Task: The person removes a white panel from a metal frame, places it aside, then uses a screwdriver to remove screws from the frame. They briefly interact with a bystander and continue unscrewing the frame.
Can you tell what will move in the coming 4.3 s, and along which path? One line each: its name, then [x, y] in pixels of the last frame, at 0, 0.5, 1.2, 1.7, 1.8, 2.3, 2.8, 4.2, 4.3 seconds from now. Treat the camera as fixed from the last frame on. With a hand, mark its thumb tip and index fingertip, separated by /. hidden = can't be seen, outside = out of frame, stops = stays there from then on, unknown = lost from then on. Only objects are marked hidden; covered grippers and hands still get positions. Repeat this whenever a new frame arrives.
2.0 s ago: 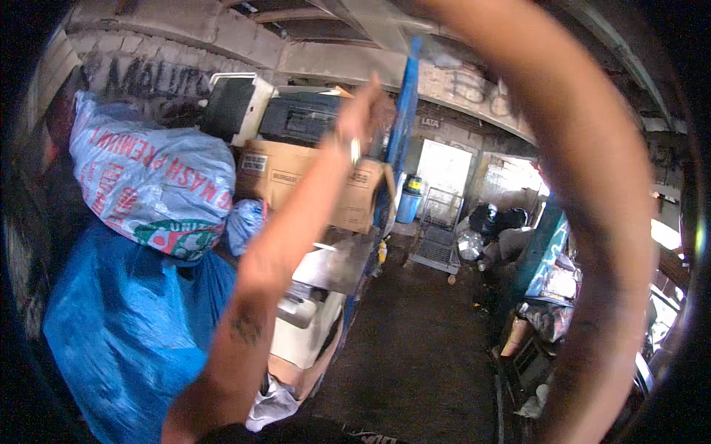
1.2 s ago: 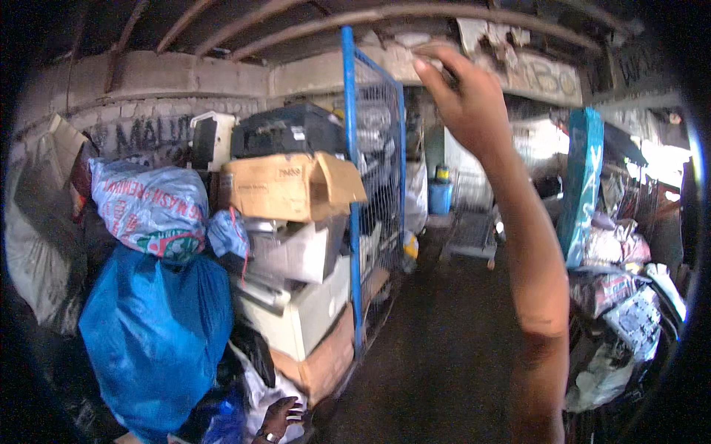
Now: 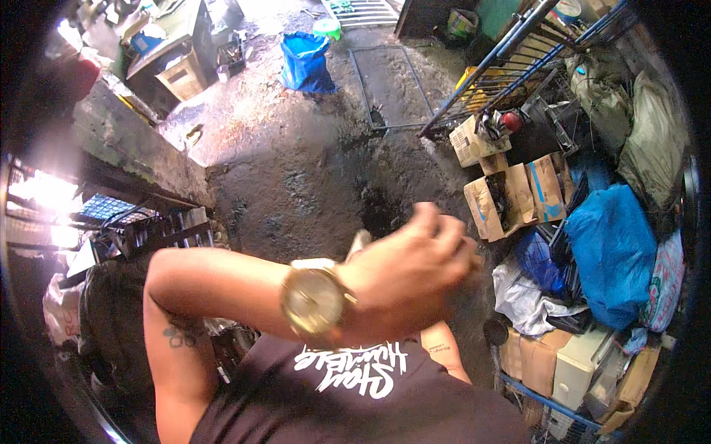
thin black rectangular bezel frame: [391, 87] [391, 87] [391, 87] [387, 85] [388, 92] [376, 31] outside [525, 209] [529, 213]
left hand: [440, 293]/[455, 259] [469, 111]/[476, 106] [237, 128]/[226, 135] [233, 132]/[219, 140] [249, 125]/[235, 134] [261, 105]/[253, 112] [313, 64]/[310, 67] [499, 70]/[505, 68] [506, 76]/[511, 74]
right hand: [416, 276]/[410, 277] [386, 208]/[390, 210] [372, 123]/[371, 126] [364, 109]/[369, 110] [365, 112]/[370, 113] [377, 63]/[383, 65] [402, 4]/[406, 11] [491, 325]/[499, 327] [503, 328]/[509, 330]

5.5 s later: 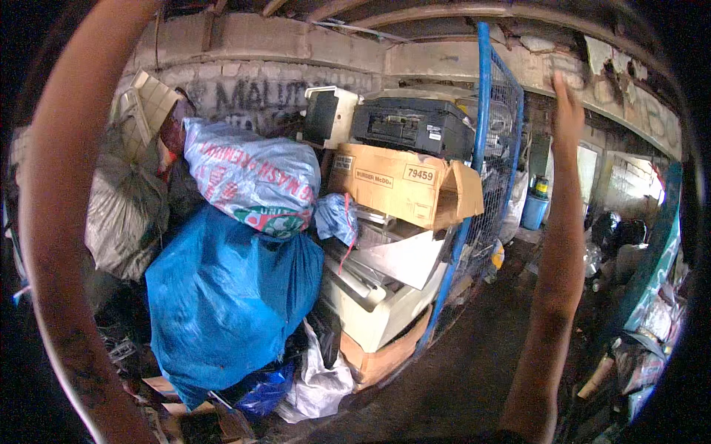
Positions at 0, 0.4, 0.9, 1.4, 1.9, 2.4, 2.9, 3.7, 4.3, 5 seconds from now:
left hand: outside [250, 405]/[236, 396] unknown
right hand: [554, 89]/[553, 94] [391, 373]/[390, 375] [307, 433]/[311, 432] outside unknown

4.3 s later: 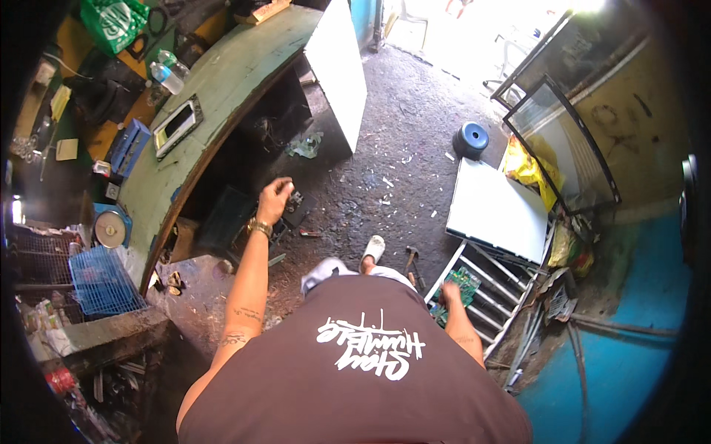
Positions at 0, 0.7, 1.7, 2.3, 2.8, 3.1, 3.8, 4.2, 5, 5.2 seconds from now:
flexible white panel sheet: [337, 72] [337, 72] [314, 79] [318, 75] [323, 71] [323, 76] [320, 85] [345, 89] [408, 117] [419, 131]
silver metal TV back frame: hidden hidden [300, 27] [303, 28] [305, 27] [306, 27] [320, 23] [326, 43] [349, 49] [353, 48]
small thin screwdriver: hidden [401, 44] outside hidden hidden hidden hidden hidden hidden hidden
left hand: [291, 184]/[290, 180] [326, 19]/[319, 14] [323, 20]/[313, 22] [324, 20]/[313, 22] [325, 18]/[315, 20] [326, 18]/[314, 20] [325, 8]/[315, 19] [318, 12]/[307, 28] [331, 18]/[323, 19] [334, 17]/[326, 16]
right hand: [438, 285]/[441, 288] [402, 46]/[401, 48] outside outside outside outside [349, 4]/[347, 5] [373, 11]/[369, 13] [478, 59]/[472, 61] [497, 79]/[494, 80]

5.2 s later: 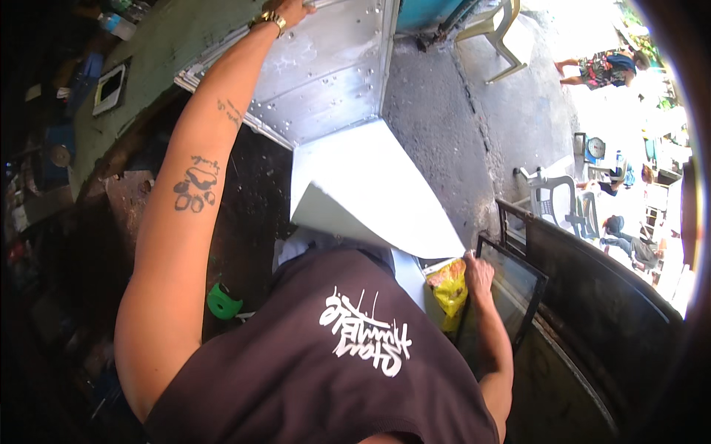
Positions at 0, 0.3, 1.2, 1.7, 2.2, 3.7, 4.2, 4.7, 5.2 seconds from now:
flexible white panel sheet: [367, 191] [369, 191] [429, 131] [491, 143] [445, 296] [385, 410] [403, 374] [391, 309] [388, 303]
silver metal TV back frame: [317, 72] [306, 72] [304, 50] [357, 237] stops
left hand: [313, 10]/[306, 0] [302, 7]/outside [283, 3]/outside [359, 61]/[360, 27] [406, 177]/[462, 147] [453, 412]/[450, 411] [436, 317]/[434, 317] [390, 229]/[394, 231] [404, 237]/[408, 241]
right hand: [470, 255]/[466, 251] [473, 270]/[471, 264] [505, 199]/[505, 198] [528, 297]/[529, 295] [357, 435]/[362, 436] outside [306, 370]/[306, 371] [322, 303]/[324, 303] [325, 290]/[327, 291]

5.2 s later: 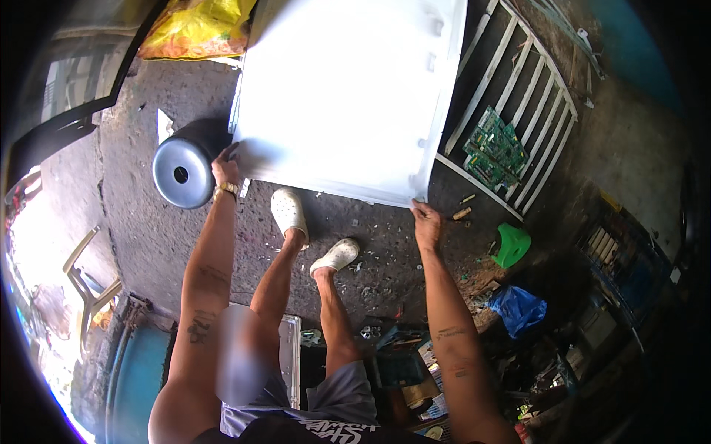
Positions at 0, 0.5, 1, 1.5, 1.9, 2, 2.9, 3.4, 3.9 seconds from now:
flexible white panel sheet: [347, 94] [342, 96] [340, 90] [360, 55] stops
long dark metal strip: hidden [444, 92] [444, 92] [444, 92] [444, 92] [442, 98] [510, 99] [643, 97] hidden
left hand: [237, 158]/[236, 143] [240, 164]/[239, 151] [242, 163]/[234, 150] [258, 222]/[251, 211] [325, 200]/[329, 209] [328, 188]/[339, 189] [331, 196]/[343, 202] [266, 282]/[263, 274] [395, 263]/[379, 256]
right hand: [413, 207]/[414, 200] [410, 197]/[410, 191] [409, 202]/[414, 193] [458, 133]/[454, 135] [453, 58]/[452, 58] [447, 59]/[448, 57] [509, 165]/[506, 170] [608, 114]/[591, 107] [502, 163]/[493, 167]

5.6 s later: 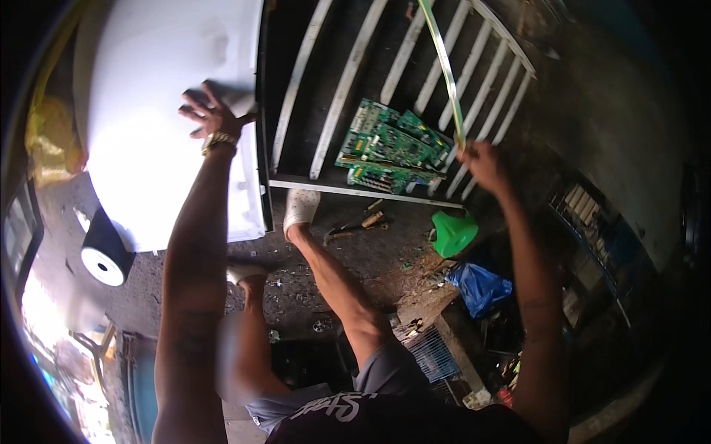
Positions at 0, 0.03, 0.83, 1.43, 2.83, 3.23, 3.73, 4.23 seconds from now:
silver metal TV back frame: [209, 370] [209, 370] [209, 370] [209, 370] [235, 373] stops
narrow green circuit strip: [447, 69] [454, 82] [395, 152] hidden hidden hidden hidden hidden
left hand: [255, 116]/[204, 81] [254, 115]/[203, 80] [192, 239]/[162, 223] [236, 396]/[234, 386] [222, 407]/[223, 400] [220, 403]/[224, 397] [213, 405]/[216, 397] [223, 400]/[227, 394]
right hand: [448, 143]/[451, 147] [450, 167]/[453, 173] [305, 181]/[297, 186] [359, 264]/[368, 267] [90, 388]/[89, 383] [114, 378]/[114, 374] [102, 380]/[102, 373] [108, 380]/[106, 372]

